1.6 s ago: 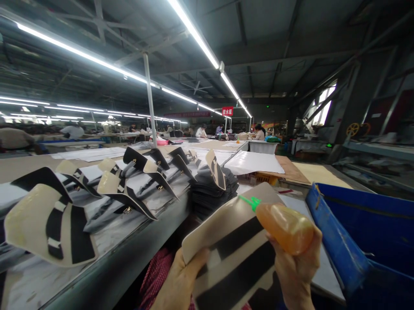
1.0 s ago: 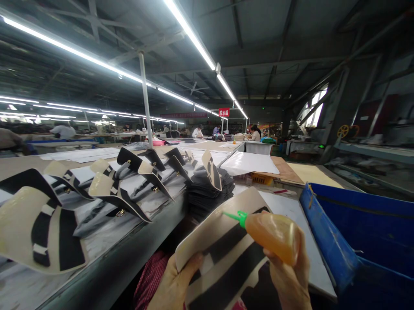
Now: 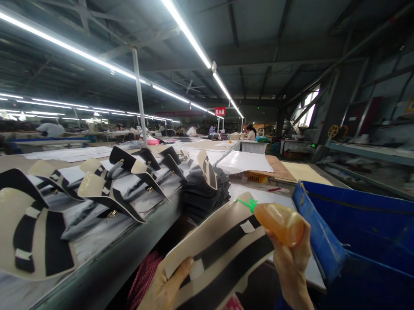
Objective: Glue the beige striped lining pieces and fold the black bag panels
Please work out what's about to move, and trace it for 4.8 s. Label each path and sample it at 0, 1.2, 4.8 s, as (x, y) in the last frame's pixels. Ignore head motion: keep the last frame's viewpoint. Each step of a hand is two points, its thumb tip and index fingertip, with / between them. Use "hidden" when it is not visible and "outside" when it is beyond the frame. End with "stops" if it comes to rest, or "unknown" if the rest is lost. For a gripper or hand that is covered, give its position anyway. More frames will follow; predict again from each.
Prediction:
amber glue bottle with green nozzle: (278, 222) (269, 227) (97, 230)
right hand: (264, 220)/(289, 212) (257, 230)/(278, 215) (63, 250)/(43, 257)

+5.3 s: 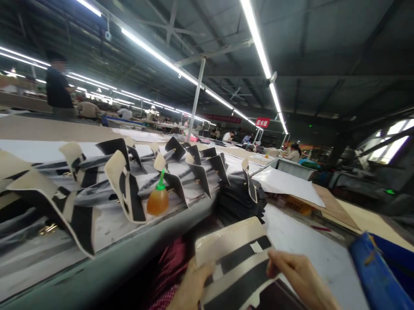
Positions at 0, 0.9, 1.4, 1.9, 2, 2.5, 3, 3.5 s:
black bag panel with beige striped back: (233, 263) (295, 227) (287, 224) (290, 226) stops
black bag panel with beige striped back: (249, 180) (249, 180) (249, 180) (253, 176) (254, 175) (281, 196) (347, 245) (347, 245)
left hand: (215, 259)/(217, 250) (243, 253)/(234, 247) (223, 260)/(221, 262) (221, 261)/(220, 266) (222, 260)/(218, 265) (218, 259)/(219, 265) stops
right hand: (265, 251)/(268, 278) (295, 233)/(293, 234) (294, 224)/(296, 225) (243, 188)/(248, 184) (243, 186)/(248, 183) unknown

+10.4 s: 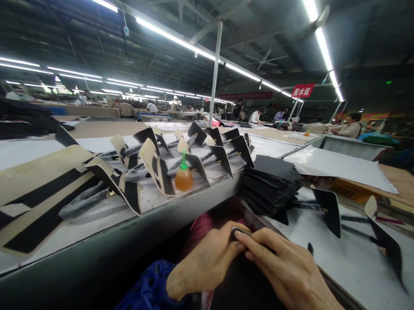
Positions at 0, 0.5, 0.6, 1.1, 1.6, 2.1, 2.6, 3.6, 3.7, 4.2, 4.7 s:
black bag panel with beige striped back: (247, 271) (266, 276) (266, 275) (260, 275) (269, 272) (278, 237) (239, 216) (273, 261) (273, 260) (273, 260) (294, 269)
black lining piece: (246, 280) (266, 283) (265, 282) (259, 280) (269, 278) (276, 245) (261, 233) (276, 266) (276, 265) (279, 266) (301, 276)
left hand: (245, 240)/(253, 236) (233, 245)/(244, 233) (233, 246)/(243, 235) (227, 246)/(239, 234) (237, 261)/(256, 243) (216, 225)/(225, 224) (220, 215)/(224, 215) (238, 237)/(262, 233) (238, 232)/(258, 228) (256, 238)/(268, 240) (280, 242)/(287, 243)
right hand: (254, 250)/(235, 233) (283, 248)/(285, 248) (283, 247)/(285, 246) (274, 235)/(277, 237) (277, 231)/(265, 223) (253, 214)/(247, 220) (302, 244)/(300, 236) (330, 234)/(327, 239) (332, 237)/(329, 240) (327, 236)/(319, 234) (339, 244)/(335, 249)

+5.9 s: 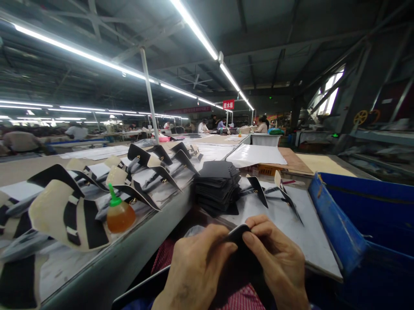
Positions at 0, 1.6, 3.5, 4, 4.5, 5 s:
black bag panel with beige striped back: (233, 263) (176, 249) (195, 238) (365, 173) hidden hidden
right hand: (244, 231)/(248, 244) (218, 227)/(223, 234) (235, 252)/(237, 241) outside unknown

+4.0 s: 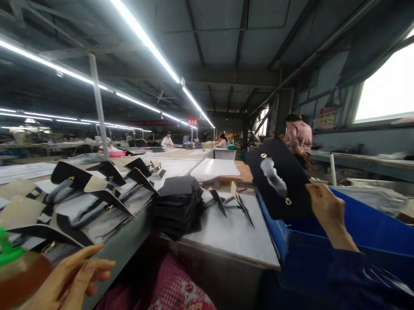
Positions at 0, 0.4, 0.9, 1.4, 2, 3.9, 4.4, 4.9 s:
black lining piece: (177, 186) (177, 186) (177, 186) (176, 197) (159, 282) (212, 291) outside outside
black bag panel with beige striped back: hidden hidden hidden hidden hidden (181, 278) (146, 281) outside

